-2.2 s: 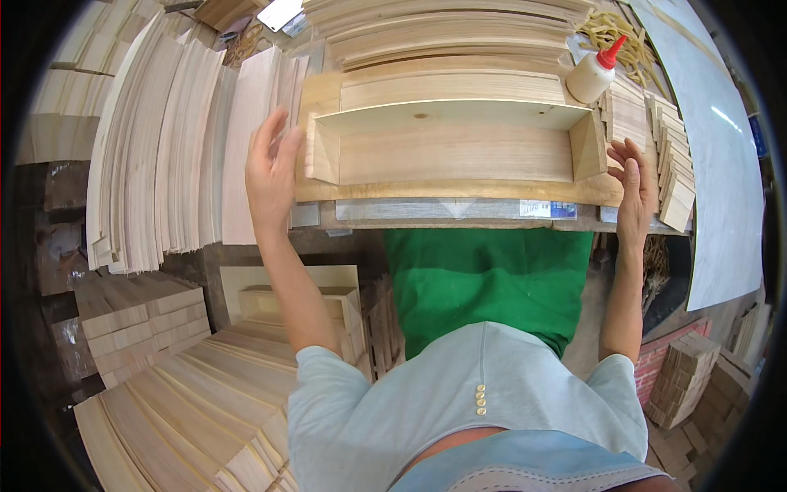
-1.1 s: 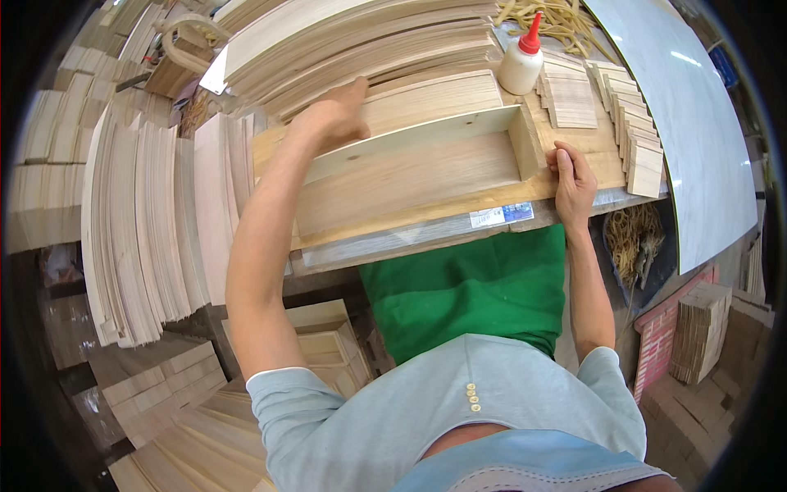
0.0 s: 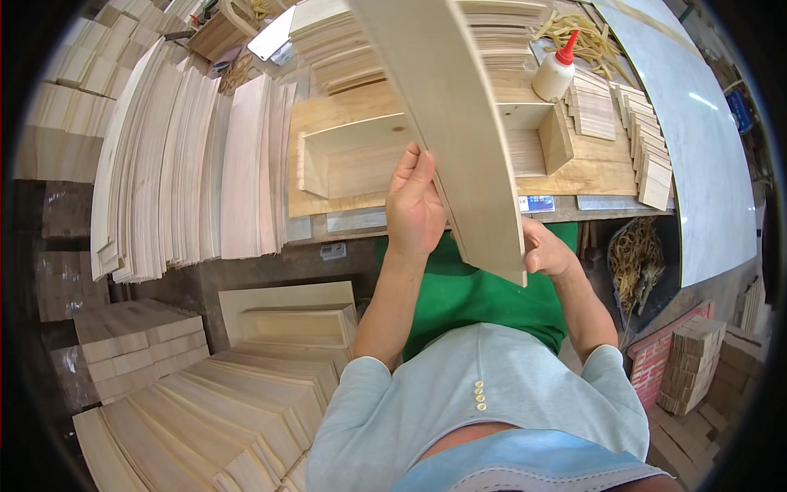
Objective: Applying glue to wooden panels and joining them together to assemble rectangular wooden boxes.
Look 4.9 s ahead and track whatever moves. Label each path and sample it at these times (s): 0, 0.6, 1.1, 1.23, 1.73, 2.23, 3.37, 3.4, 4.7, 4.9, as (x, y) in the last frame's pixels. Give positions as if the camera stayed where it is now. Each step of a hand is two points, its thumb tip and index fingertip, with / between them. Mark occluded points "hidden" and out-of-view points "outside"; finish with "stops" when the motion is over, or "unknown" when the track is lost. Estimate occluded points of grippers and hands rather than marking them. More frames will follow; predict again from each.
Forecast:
long wooden box: (381, 154) (381, 154) (381, 154) (381, 154) (381, 154) (381, 154) (430, 174) (428, 169) (443, 159) (442, 162)
long wooden side panel: (449, 129) (420, 188) (442, 199) (457, 156) (479, 126) (470, 132) (429, 139) (428, 138) (441, 138) (442, 139)
left hand: (421, 153)/(433, 136) (444, 252)/(471, 182) (413, 245)/(444, 168) (390, 221)/(413, 140) (407, 180)/(429, 109) unknown
right hand: (534, 270)/(472, 212) (565, 259)/(545, 176) (561, 245)/(544, 158) (582, 205)/(581, 104) (559, 178)/(556, 91) (556, 172)/(548, 95) unknown

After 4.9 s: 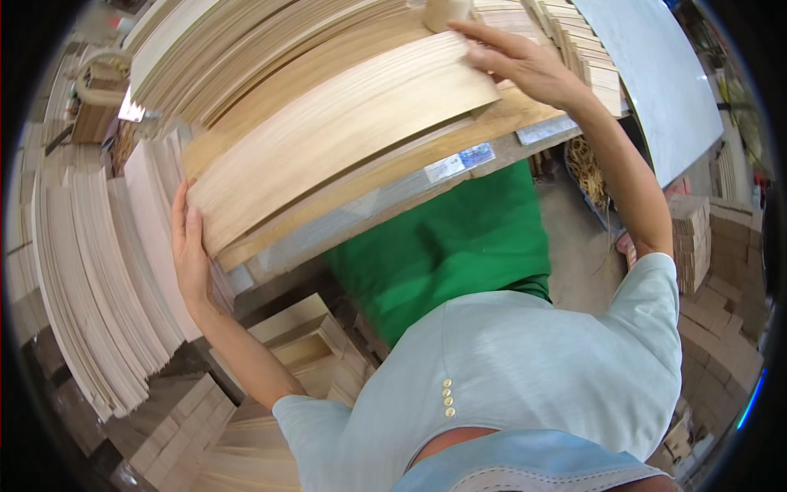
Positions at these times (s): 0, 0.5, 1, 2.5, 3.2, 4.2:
long wooden box: (344, 157) (349, 154) (341, 144) (354, 120) stops
long wooden side panel: (338, 125) (346, 126) (339, 128) (374, 156) stops
left hand: (188, 207)/(183, 182) (178, 214)/(191, 195) (191, 215)/(211, 204) (245, 238)/(197, 172) (229, 245)/(173, 189) (213, 278)/(198, 258)
right hand: (473, 55)/(455, 27) (470, 45)/(459, 40) (473, 50)/(471, 69) (513, 109)/(472, 26) (517, 16)/outside outside

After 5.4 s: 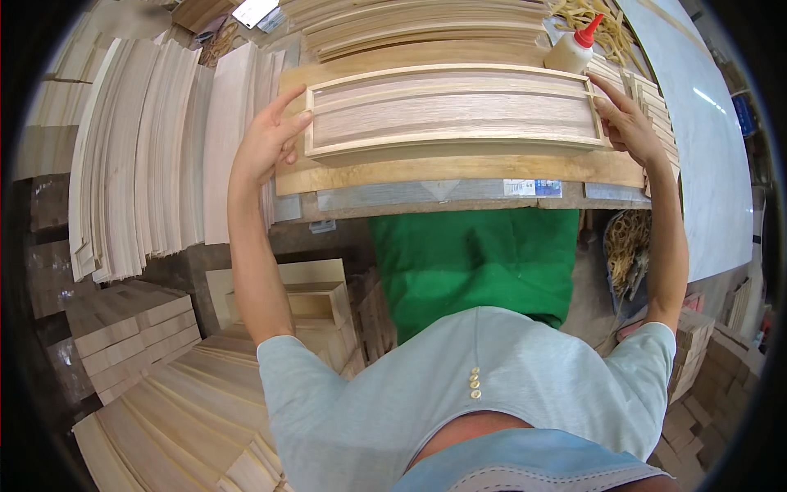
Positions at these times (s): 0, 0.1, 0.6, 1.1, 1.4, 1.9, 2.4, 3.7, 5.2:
long wooden box: (455, 113) (455, 113) (455, 110) (455, 113) (457, 114) (466, 118) (466, 121) (465, 115) (473, 162)
tan rubber band: (453, 93) (454, 92) (456, 141) hidden hidden hidden hidden hidden hidden
left hand: (309, 115)/(302, 94) (313, 110)/(312, 92) (296, 90)/(294, 98) (308, 135)/(302, 108) (306, 143)/(295, 110) (320, 132)/(306, 91) (337, 162)/(307, 83) (326, 129)/(311, 84) (257, 171)/(282, 155)
right hand: (598, 100)/(591, 81) (598, 100)/(588, 84) (588, 82)/(579, 84) (593, 87)/(582, 86) (586, 88)/(578, 85) (581, 87)/(576, 90) (582, 91)/(577, 81) (583, 85)/(571, 75) (614, 142)/(583, 136)

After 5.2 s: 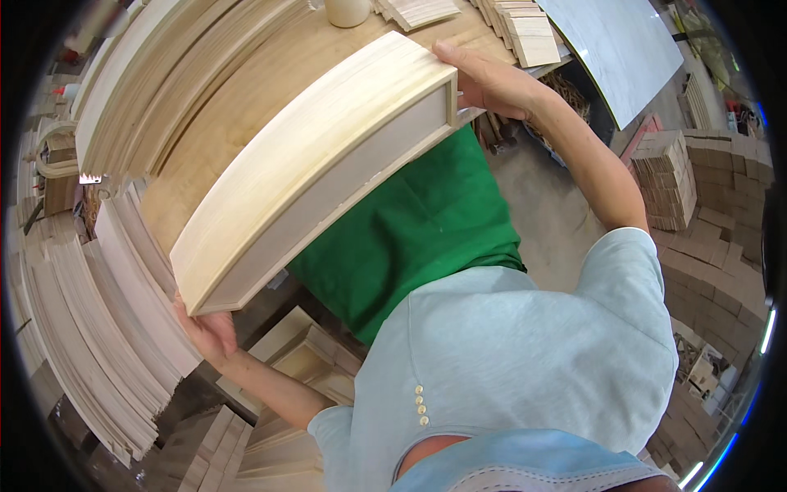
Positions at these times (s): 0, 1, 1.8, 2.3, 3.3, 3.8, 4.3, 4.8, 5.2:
long wooden box: (320, 170) (306, 147) (330, 139) (324, 128) (304, 150) (308, 146) (306, 148) (290, 148) (294, 147)
long wooden side panel: hidden (279, 115) (281, 101) (291, 100) (276, 120) (281, 119) (280, 119) (264, 124) (271, 124)
left hand: (173, 306)/(183, 277) (227, 280)/(170, 221) (229, 272)/(177, 219) (232, 272)/(178, 218) (231, 273)/(171, 202) (196, 247)/(157, 225) (203, 241)/(160, 218) (446, 88)/(412, 86) (425, 104)/(393, 86)
right hand: (435, 48)/(411, 62) (417, 56)/(380, 25) (260, 179)/(251, 195) (247, 200)/(252, 202) (432, 97)/(355, 29) (399, 43)/(401, 11) (384, 29)/(381, 18) (365, 33)/(370, 27) outside

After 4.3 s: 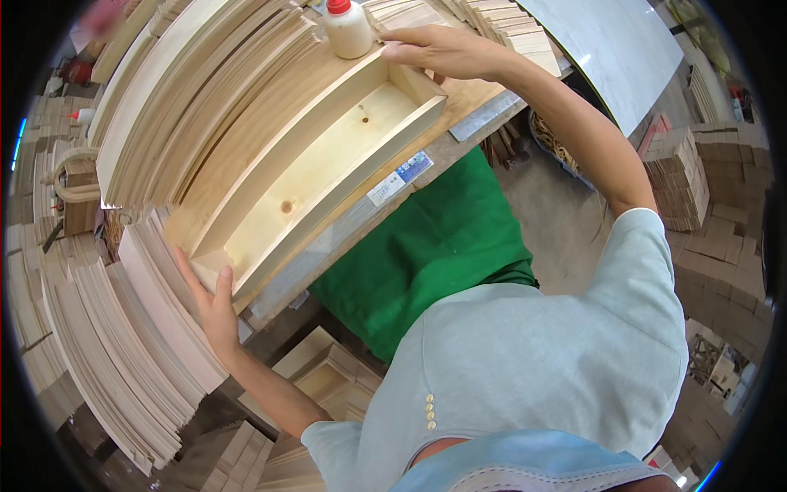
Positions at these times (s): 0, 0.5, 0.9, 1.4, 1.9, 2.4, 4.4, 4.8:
long wooden box: (320, 175) (303, 176) stops
long wooden side panel: (293, 148) (277, 154) stops
tan rubber band: hidden hidden hidden hidden hidden (434, 81) (271, 145) (331, 206)
left hand: (226, 266)/(183, 244) (447, 111)/(414, 112) (426, 131)/(394, 117) (336, 311)/(331, 301) (336, 304)/(333, 297) (427, 215)/(404, 176) (191, 257)/(197, 243) (188, 249)/(196, 246)
right hand: (381, 58)/(379, 45) (365, 62)/(370, 55) (381, 4)/(381, 2) outside outside (466, 70)/(466, 64) (400, 33)/(385, 40) (402, 35)/(386, 43)

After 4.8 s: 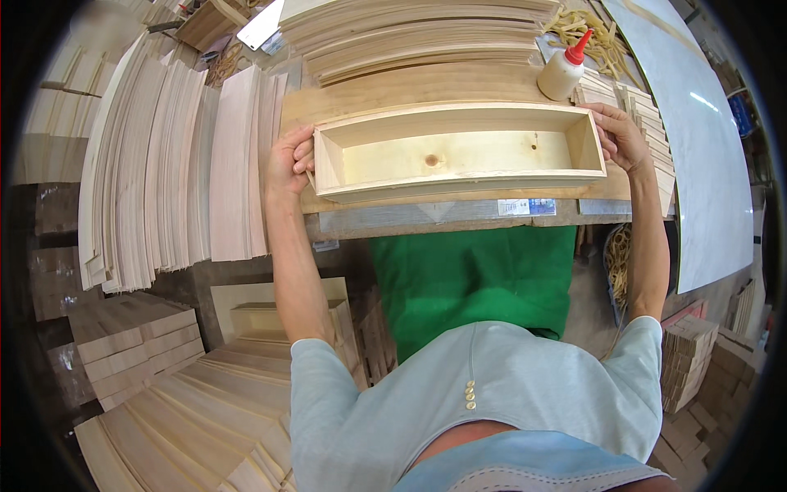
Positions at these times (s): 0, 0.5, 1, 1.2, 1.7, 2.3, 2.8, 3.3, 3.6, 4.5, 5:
long wooden box: (460, 150) (461, 148) (461, 150) (460, 149) (463, 150) (475, 155) (474, 156) (482, 155) (502, 147) (496, 146) (508, 152)
long wooden side panel: (455, 121) (457, 118) (454, 120) (453, 119) (459, 120) (472, 119) (470, 122) (478, 120) (497, 116) (493, 111) (506, 120)
left hand: (305, 125)/(316, 129) (307, 122)/(315, 127) (326, 134)/(320, 125) (326, 137)/(319, 124) (352, 183)/(315, 109) (351, 207)/(344, 117) (360, 204)/(374, 112) (360, 204)/(371, 112) (496, 183)/(481, 128) (572, 179)/(560, 154) (406, 126)/(398, 104)
right hand: (593, 112)/(578, 108) (590, 112)/(574, 106) (583, 117)/(577, 104) (581, 116)/(576, 107) (585, 150)/(589, 96) (578, 180)/(568, 102) (564, 181)/(548, 101) (559, 175)/(556, 97) (605, 104)/(593, 96) (589, 105)/(575, 110) (588, 121)/(581, 123)

